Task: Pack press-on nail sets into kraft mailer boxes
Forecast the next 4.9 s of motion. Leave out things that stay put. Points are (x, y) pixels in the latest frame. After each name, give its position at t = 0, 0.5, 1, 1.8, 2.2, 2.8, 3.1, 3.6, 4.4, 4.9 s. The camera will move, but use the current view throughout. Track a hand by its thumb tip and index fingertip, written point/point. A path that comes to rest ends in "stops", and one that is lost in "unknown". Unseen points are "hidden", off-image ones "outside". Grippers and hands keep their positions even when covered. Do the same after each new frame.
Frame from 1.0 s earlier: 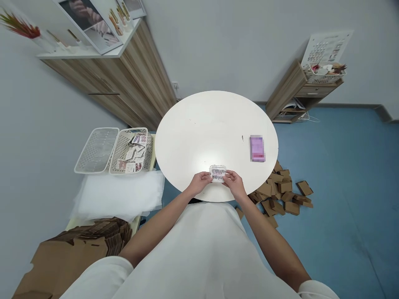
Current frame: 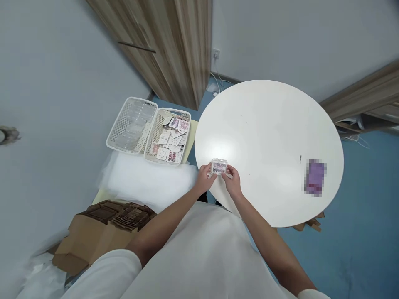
clear plastic case of press-on nails: (218, 167) (210, 151) stops
white foam wrapping sheet: hidden hidden hidden (154, 175) (154, 175) (154, 175) (154, 175) (149, 178) (143, 186) (183, 190)
left hand: (217, 175)/(212, 162) (208, 158)/(206, 147) (208, 160)/(204, 147) (196, 196)/(191, 187) (176, 214)/(171, 204) (160, 198)/(158, 190) (153, 180)/(155, 177) (152, 183)/(155, 183) (142, 200)/(142, 195) (176, 200)/(166, 192)
right hand: (224, 173)/(228, 166) (213, 158)/(218, 150) (212, 160)/(219, 149) (220, 185)/(222, 171) (192, 195)/(189, 185) (164, 188)/(161, 180) (164, 179)/(159, 170) (158, 186)/(152, 182) (149, 181)/(139, 179) (201, 193)/(195, 180)

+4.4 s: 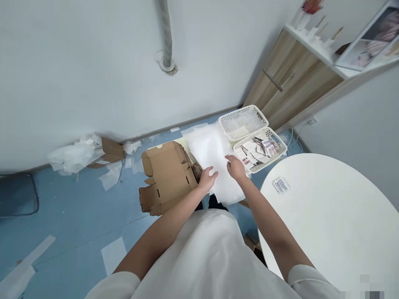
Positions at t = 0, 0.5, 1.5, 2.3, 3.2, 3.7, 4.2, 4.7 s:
clear plastic case of press-on nails: (281, 185) (281, 185) (281, 185) (281, 185) (293, 205) (305, 255) (298, 255) (294, 253)
white foam wrapping sheet: (218, 163) (246, 193) (306, 245) (311, 244) stops
left hand: (217, 172)/(213, 168) (237, 195)/(228, 182) (291, 232)/(299, 219) (283, 213)/(288, 202) (281, 203)/(286, 198) (293, 248)/(298, 245) (289, 252)/(294, 246) (282, 256)/(290, 248)
right hand: (231, 165)/(224, 157) (271, 210)/(271, 196) (310, 265)/(316, 255) (304, 240)/(313, 234) (286, 219)/(295, 214) (301, 274)/(307, 264) (294, 277)/(298, 262) (284, 272)/(285, 265)

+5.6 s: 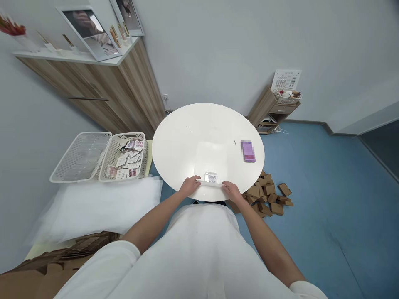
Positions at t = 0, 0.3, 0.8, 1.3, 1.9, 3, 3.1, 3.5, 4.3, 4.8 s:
left hand: (200, 183)/(201, 180) (199, 176)/(198, 176) (200, 176)/(202, 170) (207, 187)/(209, 177) (208, 181)/(208, 181) (196, 174)/(195, 170) (200, 175)/(200, 165) (204, 189)/(208, 177) (198, 171)/(194, 174) (199, 170)/(197, 164)
right hand: (224, 186)/(221, 187) (225, 180)/(224, 185) (222, 180)/(221, 176) (215, 187)/(214, 180) (215, 182)/(215, 182) (221, 172)/(224, 164) (217, 175)/(220, 166) (213, 188)/(212, 180) (218, 171)/(219, 174) (223, 176)/(224, 172)

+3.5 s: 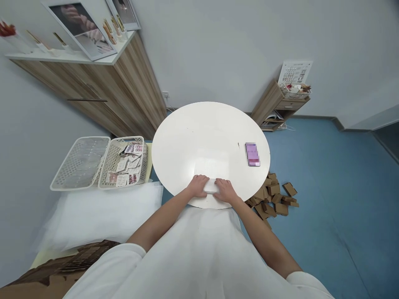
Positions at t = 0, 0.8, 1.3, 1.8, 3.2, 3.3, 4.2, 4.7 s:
white foam wrapping sheet: (211, 176) (210, 172) (212, 172) (211, 172) (201, 175) (202, 174) (205, 173) (205, 173)
left hand: (206, 195)/(210, 182) (199, 176)/(196, 179) (200, 175)/(199, 169) (209, 189)/(213, 180) (195, 186)/(189, 181) (195, 185)/(193, 184) (203, 188)/(205, 181) (205, 188)/(206, 178)
right hand: (215, 194)/(214, 185) (220, 176)/(221, 179) (226, 181)/(227, 176) unknown

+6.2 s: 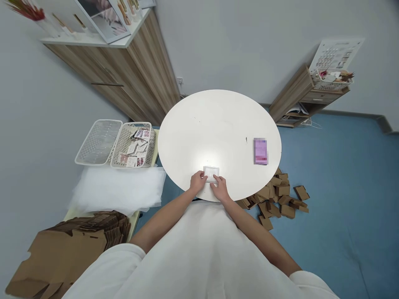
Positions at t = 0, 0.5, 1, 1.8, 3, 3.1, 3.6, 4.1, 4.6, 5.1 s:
white foam wrapping sheet: (211, 174) (213, 175) (188, 156) (171, 143) stops
kraft cardboard mailer box blank: (53, 266) (53, 266) (53, 266) (53, 266) (53, 266) (53, 266) (53, 266) (68, 263) (64, 268) (47, 273)
left hand: (206, 177)/(205, 173) (207, 178)/(205, 174) (184, 163)/(183, 159) (168, 152)/(166, 145) (140, 196)/(136, 188) (129, 203)/(121, 196) (71, 284)/(72, 279) (100, 272)/(94, 267) (90, 274)/(99, 268) (68, 294)/(76, 283)
right hand: (213, 184)/(214, 176) (216, 184)/(216, 174) (190, 167)/(193, 158) (171, 154)/(176, 143) (151, 193)/(149, 190) (142, 199)/(141, 196) (97, 237)/(91, 232) (100, 232)/(100, 227) (77, 249)/(84, 241) (86, 278)/(91, 260)

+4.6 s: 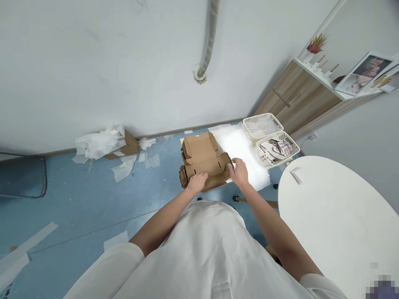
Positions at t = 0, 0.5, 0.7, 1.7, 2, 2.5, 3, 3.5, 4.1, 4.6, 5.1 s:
kraft cardboard mailer box blank: (206, 160) (207, 155) (210, 155) (313, 191) (335, 227) (335, 236) (337, 234) (333, 232) (332, 230) (327, 228) (318, 224)
left hand: (207, 178)/(206, 179) (204, 176)/(206, 175) (209, 180)/(212, 180) (276, 192)/(272, 187) (299, 209)/(297, 207) (307, 215)/(306, 213) (307, 220)/(311, 209) (302, 229)/(311, 230) (308, 228)/(327, 221) (301, 227)/(320, 224) (296, 214)/(296, 192)
right hand: (229, 165)/(229, 164) (217, 182)/(217, 174) (237, 162)/(234, 163) (346, 222)/(337, 212) (365, 264)/(349, 259) (350, 280)/(342, 269) (342, 274)/(344, 273) (360, 262)/(359, 264) (350, 249)/(344, 249) (330, 246)/(350, 247) (302, 244)/(322, 235)

